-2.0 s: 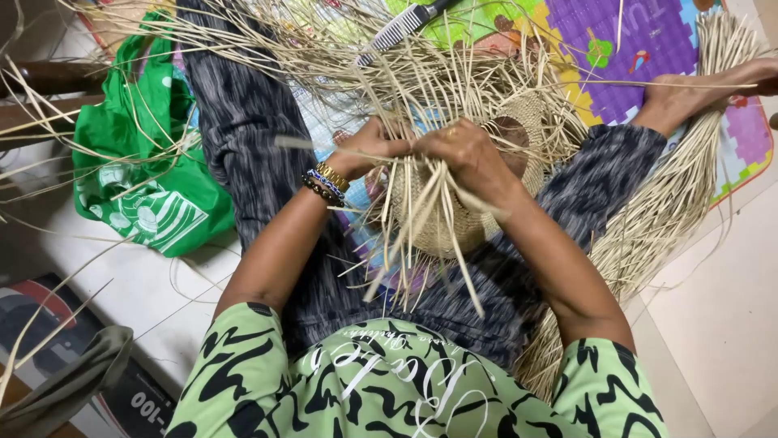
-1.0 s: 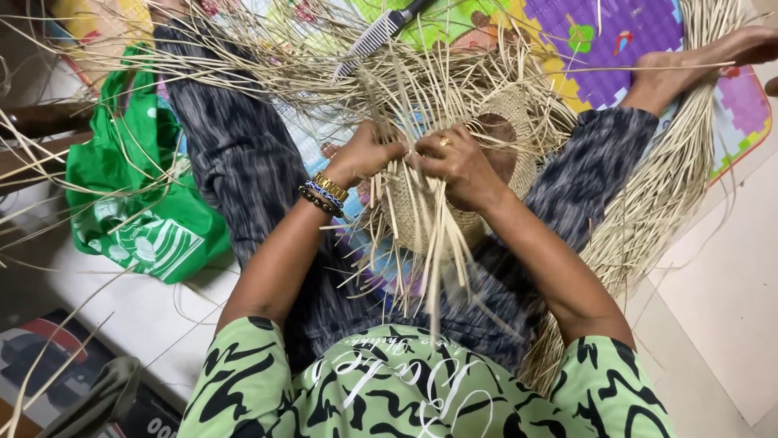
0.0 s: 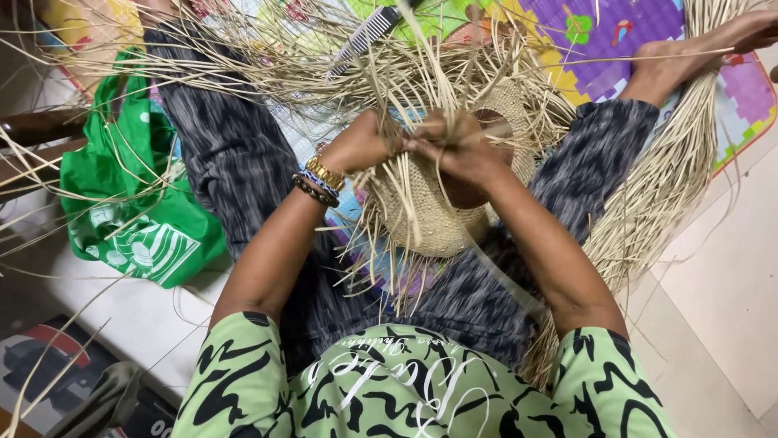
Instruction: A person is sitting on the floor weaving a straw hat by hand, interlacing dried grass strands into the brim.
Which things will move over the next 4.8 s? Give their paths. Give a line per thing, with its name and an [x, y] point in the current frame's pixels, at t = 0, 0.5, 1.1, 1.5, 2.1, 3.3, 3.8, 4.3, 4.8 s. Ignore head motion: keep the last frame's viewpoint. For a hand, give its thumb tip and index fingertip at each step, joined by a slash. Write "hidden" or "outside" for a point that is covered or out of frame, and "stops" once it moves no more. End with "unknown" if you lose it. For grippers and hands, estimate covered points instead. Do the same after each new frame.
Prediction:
partly woven straw hat: [450, 170] [450, 168] [455, 171] [457, 168] [449, 164] [440, 162] [440, 166] [443, 163] [439, 159]
left hand: [403, 148]/[401, 151] [405, 150]/[402, 146] [418, 140]/[415, 140] [426, 144]/[419, 144] [425, 144]/[408, 136] [418, 132]/[410, 127] [417, 136]/[408, 143] [421, 133]/[415, 125] [416, 118]/[398, 120]
right hand: [412, 141]/[412, 139] [416, 131]/[418, 130] [422, 140]/[425, 142] [424, 126]/[424, 116] [427, 129]/[429, 121] [424, 123]/[423, 111] [430, 123]/[434, 125] [434, 117]/[439, 115] [428, 148]/[425, 142]

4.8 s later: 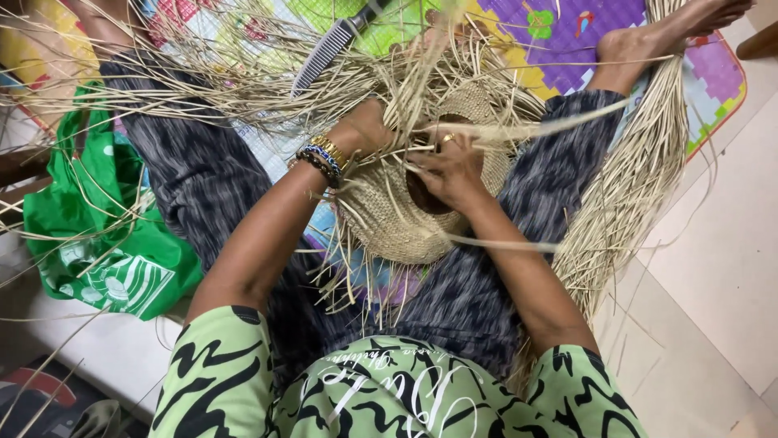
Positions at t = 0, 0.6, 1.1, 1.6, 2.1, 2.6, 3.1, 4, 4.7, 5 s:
partly woven straw hat: [423, 175] [424, 177] [418, 181] [421, 177] [421, 176] [422, 177] [427, 173] [437, 177] [467, 173] [481, 176]
left hand: [399, 137]/[381, 140] [400, 142]/[396, 136] [394, 150]/[384, 147] [405, 145]/[393, 138] [407, 139]/[394, 135] [396, 138]/[380, 145] [407, 127]/[379, 137] [386, 166]/[364, 173] [365, 125]/[380, 139] [339, 132]/[334, 149]
right hand: [411, 165]/[408, 159] [421, 135]/[428, 135] [442, 155]/[439, 161] [427, 163]/[427, 155] [473, 1]/[496, 23] [434, 141]/[446, 144] [382, 192]/[341, 226] [401, 164]/[395, 173] [380, 283]/[373, 244] [372, 284]/[367, 246]

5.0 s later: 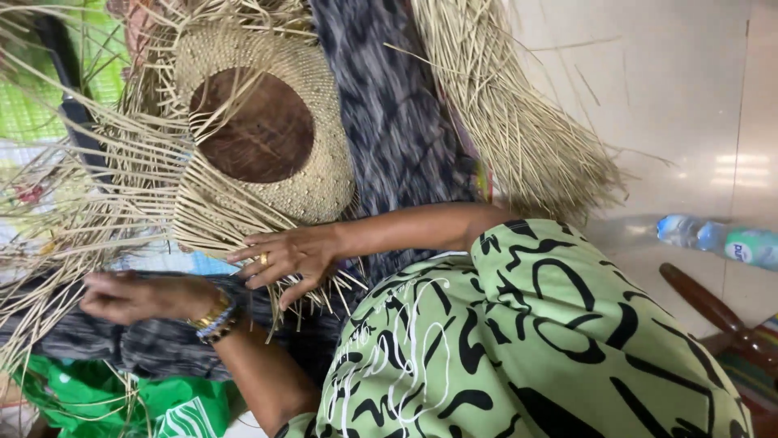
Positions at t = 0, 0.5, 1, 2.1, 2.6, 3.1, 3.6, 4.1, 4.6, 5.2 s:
partly woven straw hat: [258, 134] [253, 135] [245, 127] [248, 124] [248, 122] [250, 120] [257, 125] [256, 152] stops
single dried grass strand: [411, 54] [411, 54] [411, 54] [411, 54] [411, 54] [411, 54] [416, 55] [391, 111] [491, 44] [348, 85]
left hand: [95, 269]/[120, 275] [260, 185]/[211, 151] [256, 180]/[207, 147] [257, 179]/[212, 143] [259, 175]/[215, 137] [258, 170]/[214, 133] [260, 169]/[215, 140] [333, 188]/[329, 178] [349, 204]/[342, 188] [149, 212]/[146, 190]
right hand: [284, 311]/[252, 289] [419, 78]/[414, 64] [572, 84]/[572, 84] [601, 78]/[599, 82] [583, 89]/[582, 92] [572, 64]/[569, 66] [435, 82]/[429, 46] [346, 174]/[344, 177] [483, 39]/[478, 30] outside

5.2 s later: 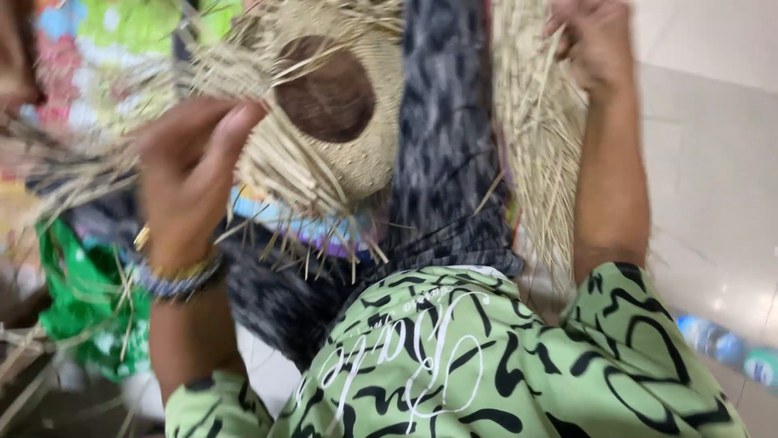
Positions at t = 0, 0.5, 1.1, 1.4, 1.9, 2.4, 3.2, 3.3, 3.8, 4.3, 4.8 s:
partly woven straw hat: [319, 103] [319, 103] [319, 103] [319, 103] [332, 143] [327, 146] [326, 150] [326, 150] [341, 145] [345, 143] [349, 132]
single dried grass strand: [454, 82] [242, 62] [279, 131] [274, 146] [226, 270] [221, 168] [221, 149] [218, 149] [251, 133] [255, 147] hidden
left hand: [258, 119]/[261, 100] [156, 128]/[184, 137] [129, 196]/[143, 196] [198, 189]/[212, 195] [222, 184]/[229, 196] [235, 192]/[232, 193] [209, 208]/[211, 206] [210, 212]/[213, 205] [224, 201]/[231, 198] [233, 192]/[236, 192] [240, 187]/[244, 191]
right hand: [559, 11]/[556, 19] outside [250, 125]/[242, 128] [202, 137]/[193, 138] [264, 251]/[260, 254] [226, 187]/[211, 192] [236, 190]/[225, 195] [236, 189]/[225, 194] [313, 78]/[316, 71] [306, 139]/[293, 69] [272, 191]/[244, 168]

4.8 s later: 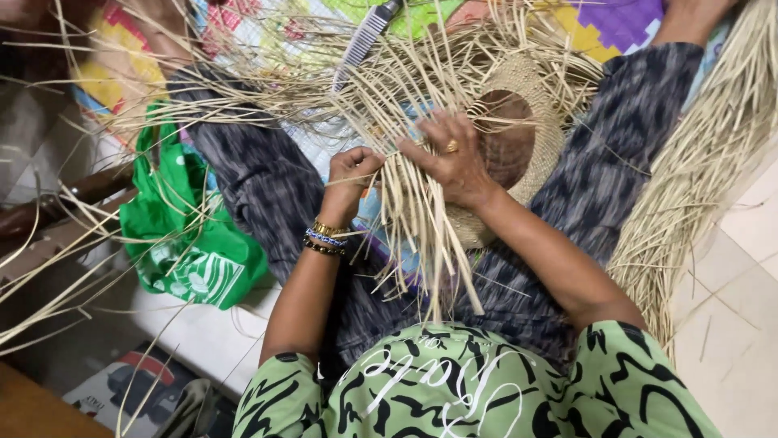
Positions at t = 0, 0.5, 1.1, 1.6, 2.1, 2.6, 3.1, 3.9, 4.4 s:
partly woven straw hat: [478, 152] [473, 159] [466, 159] [467, 157] [464, 159] [466, 159] [464, 155] [454, 153] [453, 153]
left hand: [381, 157]/[380, 161] [386, 169]/[385, 164] [379, 159]/[384, 166] [384, 159]/[384, 169] [381, 159]/[386, 161] [394, 143]/[394, 158] [396, 153]/[394, 147] [388, 141]/[381, 134] [399, 147]/[389, 139]
right hand: [402, 174]/[396, 143] [394, 156]/[398, 149] [392, 154]/[399, 146] [393, 149]/[404, 139] [384, 141]/[390, 125] [396, 137]/[406, 133] [389, 128]/[394, 126] [400, 135]/[404, 128] [407, 125]/[412, 123]

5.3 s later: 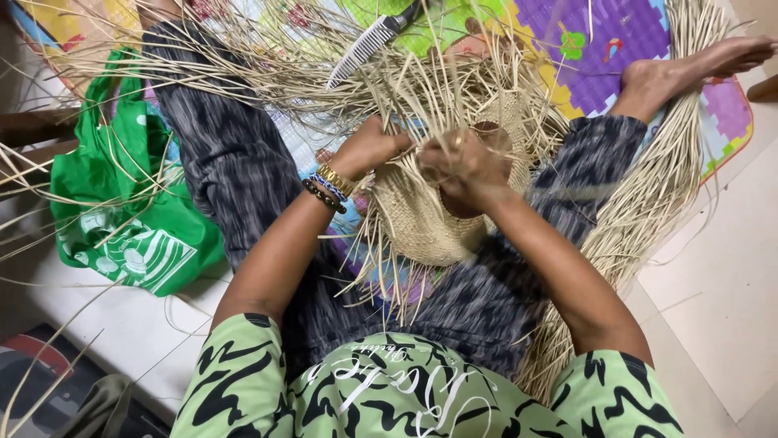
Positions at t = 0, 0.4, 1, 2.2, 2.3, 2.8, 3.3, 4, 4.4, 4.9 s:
left hand: [416, 146]/[402, 147] [418, 149]/[410, 153] [423, 142]/[417, 135] [414, 143]/[418, 90] [422, 144]/[420, 114] [417, 136]/[412, 133] [437, 134]/[417, 127] [444, 131]/[421, 131] [448, 139]/[422, 134] [428, 126]/[426, 125]
right hand: [433, 168]/[424, 160] [425, 136]/[428, 138] [430, 150]/[430, 142] [439, 162]/[425, 152] [439, 153]/[424, 146] [438, 150]/[436, 145] [441, 134]/[445, 127] [447, 144]/[449, 137] [452, 119]/[452, 112] [443, 169]/[452, 159]

